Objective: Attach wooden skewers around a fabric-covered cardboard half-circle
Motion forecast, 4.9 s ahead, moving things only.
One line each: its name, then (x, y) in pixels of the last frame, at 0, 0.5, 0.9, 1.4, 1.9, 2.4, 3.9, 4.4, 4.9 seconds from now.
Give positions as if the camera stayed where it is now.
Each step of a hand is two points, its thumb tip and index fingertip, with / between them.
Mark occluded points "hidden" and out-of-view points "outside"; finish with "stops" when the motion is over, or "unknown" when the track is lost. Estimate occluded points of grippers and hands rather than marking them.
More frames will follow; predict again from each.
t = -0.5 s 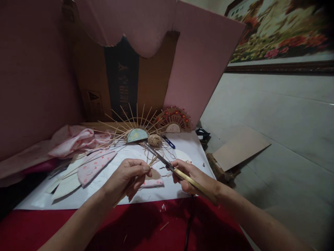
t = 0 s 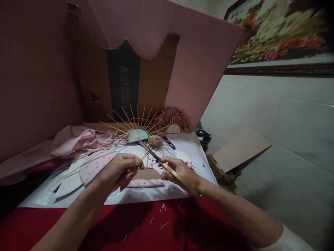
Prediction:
gold-handled scissors: (166, 167) (164, 166) (163, 164) (159, 166) (172, 166) (177, 170) (184, 149) stops
bunch of short wooden skewers: (128, 172) (127, 170) (127, 170) (123, 171) (127, 174) (134, 177) (136, 161) (133, 159) (131, 158)
cardboard half-circle with pink fabric edging: (145, 178) (145, 178) (145, 178) (145, 178) (145, 178) (145, 178) (143, 179) (140, 180) (139, 184)
left hand: (142, 161)/(144, 169) (141, 159)/(141, 166) (140, 160)/(141, 167) (138, 157)/(139, 164) (147, 158)/(148, 166) (153, 165)/(152, 172) (140, 148)/(138, 151) (136, 146)/(135, 150) (135, 146)/(132, 153)
right hand: (158, 177)/(161, 171) (154, 175)/(159, 167) (154, 174)/(159, 165) (148, 173)/(155, 163) (162, 172)/(163, 169) (169, 170)/(171, 171) (147, 184)/(153, 173) (151, 184)/(149, 171) (146, 181)/(149, 167)

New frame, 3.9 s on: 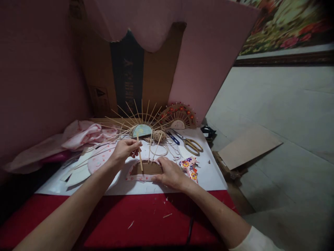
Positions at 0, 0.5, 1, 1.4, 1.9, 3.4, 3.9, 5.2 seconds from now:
bunch of short wooden skewers: (140, 154) (138, 152) (135, 151) (135, 154) (126, 151) (132, 152) stops
cardboard half-circle with pink fabric edging: (147, 171) (145, 171) (145, 173) (144, 173) (147, 176) (150, 179) stops
left hand: (144, 142)/(142, 145) (140, 140)/(139, 144) (139, 140)/(136, 146) (141, 142)/(137, 147) (141, 140)/(135, 147) (148, 147)/(143, 147) (149, 148)/(144, 147) (150, 150)/(144, 149)
right hand: (151, 177)/(156, 166) (155, 176)/(153, 164) (150, 173)/(153, 160) (151, 172)/(152, 159) (152, 171)/(152, 162) (152, 176)/(149, 166) stops

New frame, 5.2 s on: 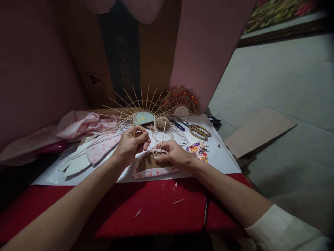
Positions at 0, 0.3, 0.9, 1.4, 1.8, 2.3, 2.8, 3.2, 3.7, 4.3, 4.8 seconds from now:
bunch of short wooden skewers: (134, 137) (135, 138) (135, 136) (131, 137) (129, 136) (130, 137) (126, 137) (140, 145) (140, 144) (139, 144) (134, 139)
left hand: (152, 133)/(146, 133) (152, 133)/(146, 133) (151, 130)/(151, 132) (148, 130)/(145, 133) (146, 129)/(144, 131) (149, 127)/(144, 133) (137, 131)/(130, 133) (153, 154)/(150, 155) (155, 153)/(153, 154) (155, 152)/(153, 154) (151, 144)/(149, 147)
right hand: (153, 161)/(153, 153) (156, 163)/(154, 154) (154, 157)/(154, 157) (156, 165)/(153, 154) (156, 162)/(153, 148) (148, 152)/(151, 159) (158, 158)/(159, 156) (158, 161)/(162, 155) (158, 161)/(164, 151) stops

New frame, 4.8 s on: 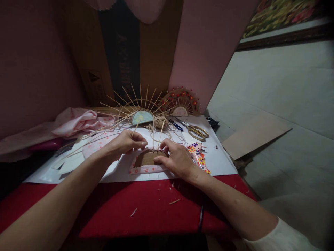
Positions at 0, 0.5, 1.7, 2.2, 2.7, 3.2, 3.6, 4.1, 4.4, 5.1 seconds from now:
bunch of short wooden skewers: (131, 137) (124, 147) (128, 132) (132, 133) (132, 131) (140, 138) (143, 141) (137, 124) (137, 129) (132, 129)
left hand: (149, 144)/(147, 146) (136, 135)/(134, 136) (134, 119)/(136, 127) (140, 139)/(138, 143) (139, 139)/(139, 137) (146, 138)/(142, 142) (147, 140)/(144, 142) (143, 129)/(141, 132) (140, 134)/(139, 135) (137, 133)/(135, 135)
right hand: (156, 158)/(161, 149) (157, 157)/(161, 152) (156, 157)/(161, 155) (154, 160)/(161, 156) (154, 160)/(161, 155) (153, 163)/(160, 156) stops

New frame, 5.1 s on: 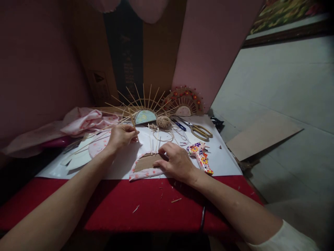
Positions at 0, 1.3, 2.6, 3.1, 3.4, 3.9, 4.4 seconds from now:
bunch of short wooden skewers: (135, 128) (146, 138) (147, 136) (148, 136) (147, 138) stops
left hand: (140, 131)/(138, 133) (152, 141)/(146, 142) (152, 140)/(149, 142) stops
right hand: (154, 163)/(162, 157) (154, 163)/(161, 156) (154, 164)/(161, 156) (153, 165)/(160, 156) (154, 157)/(160, 150) (147, 124)/(151, 125) (146, 124)/(147, 124)

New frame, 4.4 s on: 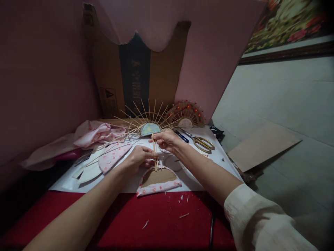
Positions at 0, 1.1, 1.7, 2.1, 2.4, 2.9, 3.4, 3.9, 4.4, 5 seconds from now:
gold-handled scissors: (199, 142) (199, 142) (199, 142) (197, 139) (196, 139) (221, 139) (193, 164) (180, 163) (178, 166) (179, 167)
bunch of short wooden skewers: (155, 152) (152, 150) (153, 150) (150, 150) (148, 149) (144, 146) (151, 147) (149, 152) (151, 155) (153, 151)
left hand: (162, 154)/(157, 156) (159, 150)/(154, 151) (153, 135)/(154, 134) (146, 131)/(146, 130) (146, 133)/(145, 131) (152, 132)/(151, 134) (161, 138)/(160, 141) (163, 144)/(162, 151) (163, 149)/(163, 155) (166, 147)/(165, 152)
right hand: (153, 137)/(155, 138) (150, 132)/(150, 132) (150, 129)/(149, 132) (203, 137)/(200, 137) (206, 148)/(202, 142) (219, 145)/(213, 136) (186, 172)/(186, 169) (169, 170)/(173, 165) (165, 172)/(177, 173) (167, 173)/(171, 169)

